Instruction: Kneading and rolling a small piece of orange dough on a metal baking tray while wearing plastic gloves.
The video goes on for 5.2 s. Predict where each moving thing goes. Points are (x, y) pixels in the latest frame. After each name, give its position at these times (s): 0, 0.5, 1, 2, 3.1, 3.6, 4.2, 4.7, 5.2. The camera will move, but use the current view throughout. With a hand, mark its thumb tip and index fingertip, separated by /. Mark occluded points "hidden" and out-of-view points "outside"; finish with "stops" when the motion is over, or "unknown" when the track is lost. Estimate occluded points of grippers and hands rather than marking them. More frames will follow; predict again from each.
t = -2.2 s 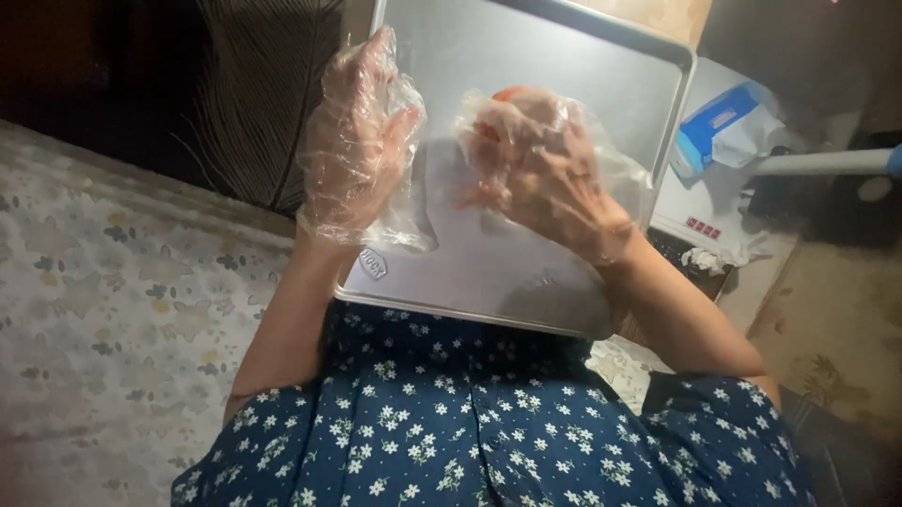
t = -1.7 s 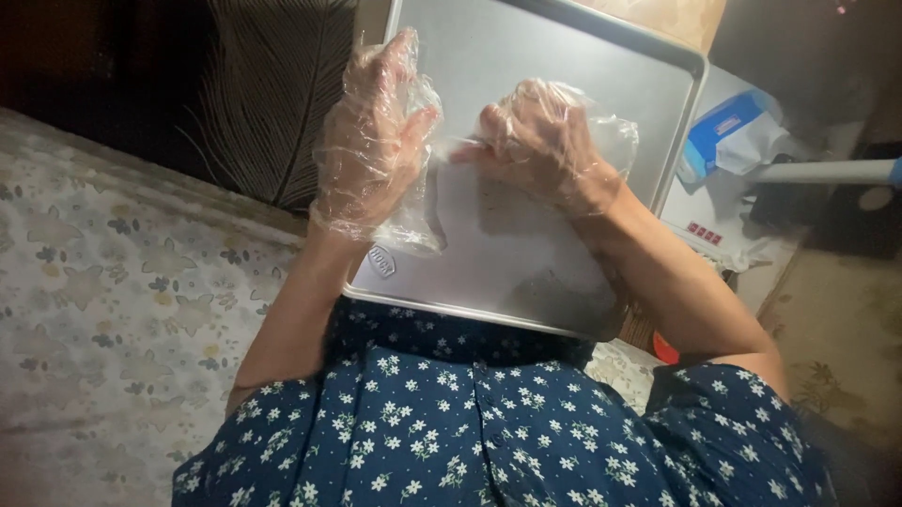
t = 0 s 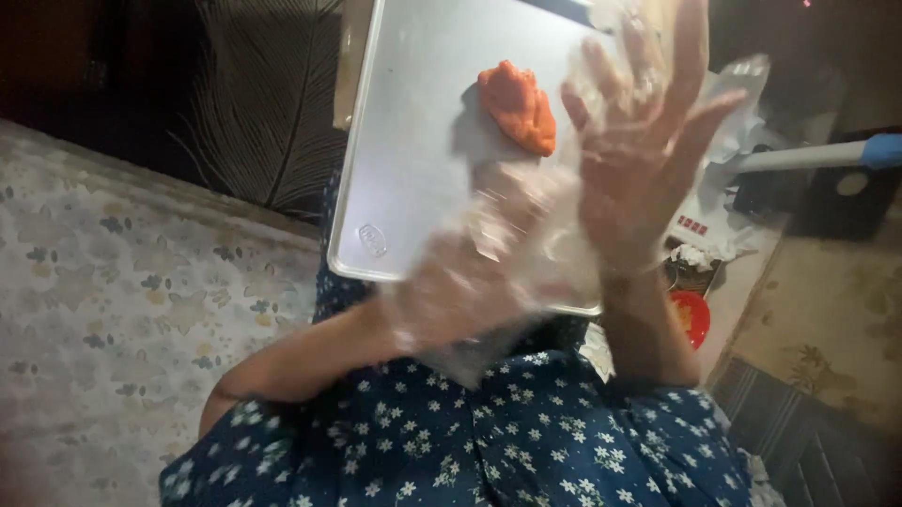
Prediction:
orange dough: (517, 108) (517, 108) (527, 108) (496, 166) (505, 175) (513, 160) (514, 154) (509, 158) (511, 141)
left hand: (527, 257)/(561, 285) (690, 278)/(704, 266) (533, 138)/(532, 109) (429, 164)/(474, 110) (497, 205)/(501, 162) (492, 178)/(505, 161) (495, 159)/(495, 124) (458, 152)/(471, 133) (489, 148)/(498, 142)
right hand: (734, 108)/(701, 6) (738, 153)/(787, 43) (522, 135)/(535, 76) (554, 181)/(564, 101) (534, 213)/(515, 157) (528, 163)/(518, 146) (528, 161)/(521, 125) (536, 162)/(501, 130) (582, 126)/(517, 117)

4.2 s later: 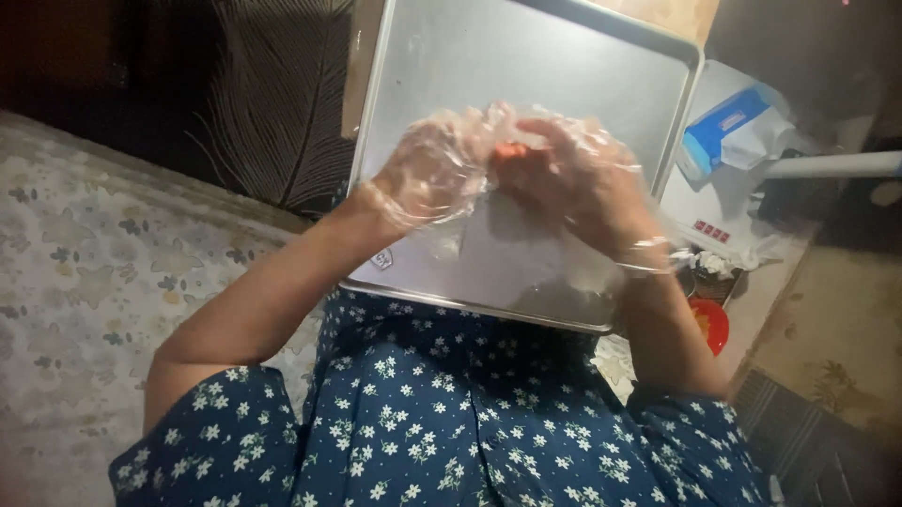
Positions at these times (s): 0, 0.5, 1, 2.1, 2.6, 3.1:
left hand: (497, 166)/(498, 130) (460, 159)/(473, 140) (490, 156)/(500, 150) (489, 86)/(495, 74) (502, 150)/(514, 123) (436, 179)/(434, 159)
right hand: (529, 172)/(523, 134) (538, 172)/(501, 140) (587, 136)/(518, 126) (520, 171)/(528, 166) (542, 151)/(531, 140) (677, 216)/(557, 152)

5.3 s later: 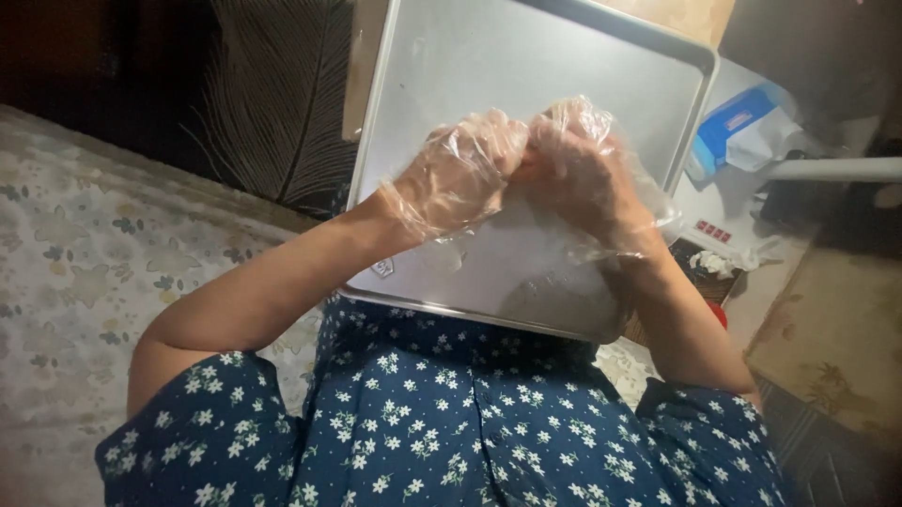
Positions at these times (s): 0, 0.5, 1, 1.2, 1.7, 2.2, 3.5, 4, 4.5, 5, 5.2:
orange dough: (528, 161) (528, 162) (545, 207) (519, 197) (508, 160) (529, 196) (522, 199) (505, 176) (520, 172) (507, 166) (511, 162)
left hand: (492, 144)/(506, 140) (496, 175)/(513, 119) (508, 217)/(509, 187) (509, 217)/(514, 214) (498, 190)/(503, 169) (510, 211)/(510, 144) (505, 219)/(519, 144) (446, 174)/(458, 170) (467, 163)/(486, 119) (470, 186)/(490, 130) (474, 171)/(493, 137)
right hand: (549, 138)/(528, 154) (542, 158)/(539, 145) (564, 280)/(551, 217) (520, 227)/(518, 205) (525, 158)/(522, 165) (533, 206)/(527, 153) (591, 228)/(585, 183) (570, 172)/(535, 162) (569, 179)/(553, 128) (541, 162)/(489, 156) (506, 185)/(508, 182)

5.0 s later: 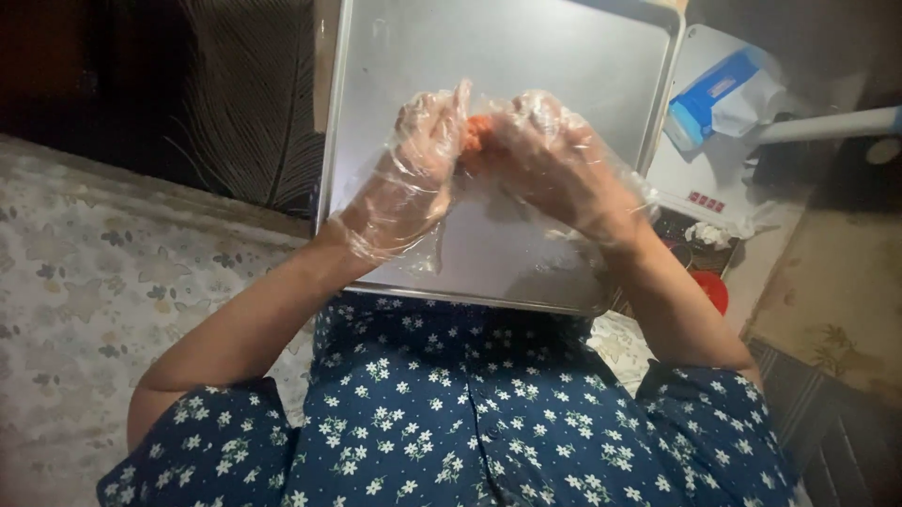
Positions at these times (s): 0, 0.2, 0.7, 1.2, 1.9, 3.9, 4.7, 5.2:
orange dough: (481, 141) (485, 137) (506, 154) (493, 143) (480, 142) (477, 165) (474, 143) (478, 145)
left hand: (448, 166)/(461, 106) (450, 150)/(465, 114) (472, 153)/(467, 150) (464, 132)/(458, 144) (463, 176)/(455, 143) (458, 158)/(473, 144) (443, 163)/(449, 152) (399, 101)/(419, 79)
right hand: (514, 134)/(459, 129) (480, 160)/(483, 157) (518, 194)/(505, 135) (494, 174)/(491, 155) (478, 152)/(478, 149) (513, 151)/(461, 147) (463, 178)/(478, 141) (470, 161)/(449, 119)

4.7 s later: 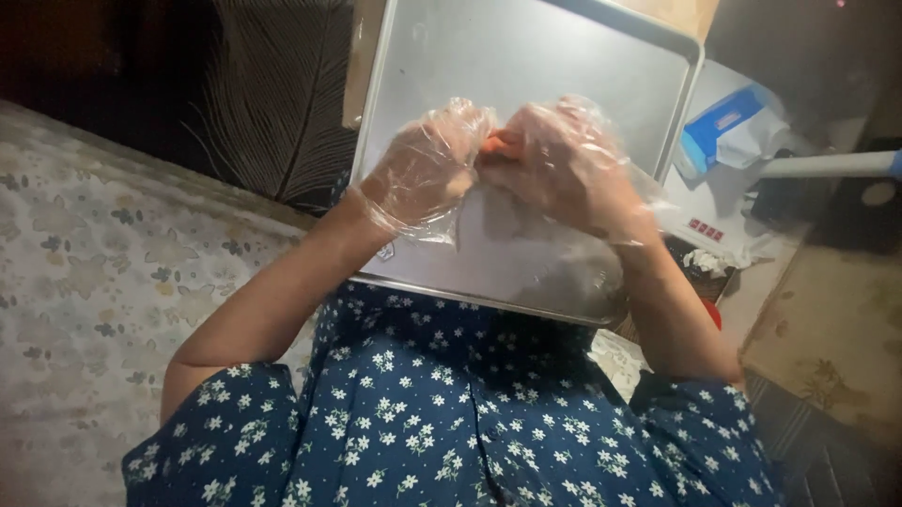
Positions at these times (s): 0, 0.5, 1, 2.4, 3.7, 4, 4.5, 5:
orange dough: (498, 145) (505, 146) (497, 138) (497, 161) (494, 138) (523, 117) (501, 105) (532, 98)
left hand: (463, 164)/(470, 153) (431, 97)/(453, 78) (441, 107)/(451, 70) (427, 93)/(442, 68) (438, 83)/(441, 79) (432, 82)/(455, 68) (432, 79)/(450, 65) (433, 91)/(459, 81)
right hand: (487, 177)/(505, 142) (495, 160)/(481, 118) (482, 127)/(496, 148) (486, 167)/(498, 185) (487, 130)/(490, 136) (508, 165)/(537, 96) (518, 159)/(482, 123) (499, 81)/(529, 99)

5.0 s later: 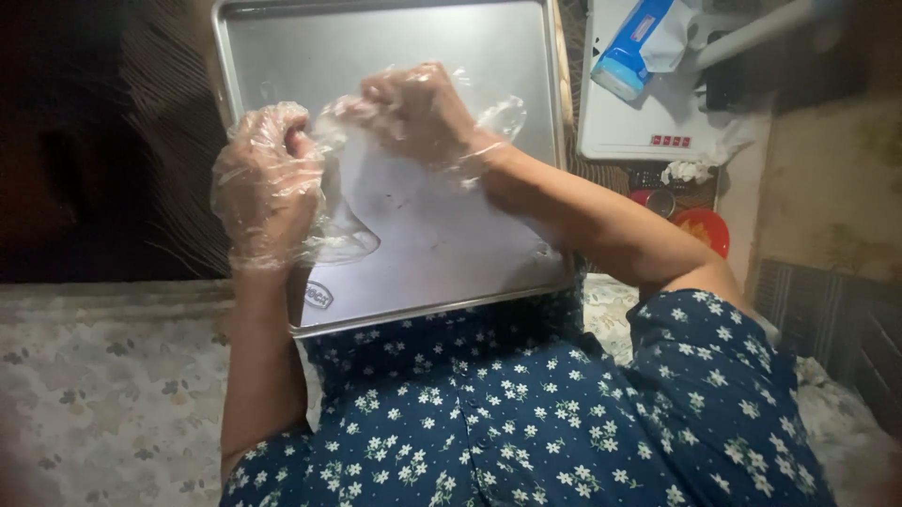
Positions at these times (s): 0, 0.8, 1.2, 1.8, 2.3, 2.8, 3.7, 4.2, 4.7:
orange dough: (388, 115) (357, 150) (356, 149) (396, 173) (395, 172) (383, 165) (388, 146) (365, 148) (353, 135)
left hand: (290, 150)/(309, 131) (298, 138)/(307, 126) (295, 137)/(303, 129) (286, 145)/(272, 125) (246, 181)/(215, 152) (246, 178)/(197, 193) (354, 86)/(307, 112) (346, 132)/(338, 109) (437, 182)/(403, 129)
right hand: (348, 115)/(386, 117) (336, 180)/(330, 143) (337, 168)/(363, 155) (407, 201)/(391, 148) (380, 191)/(370, 163) (391, 151)/(394, 163) (422, 159)/(360, 148) (377, 178)/(367, 153) (503, 96)/outside

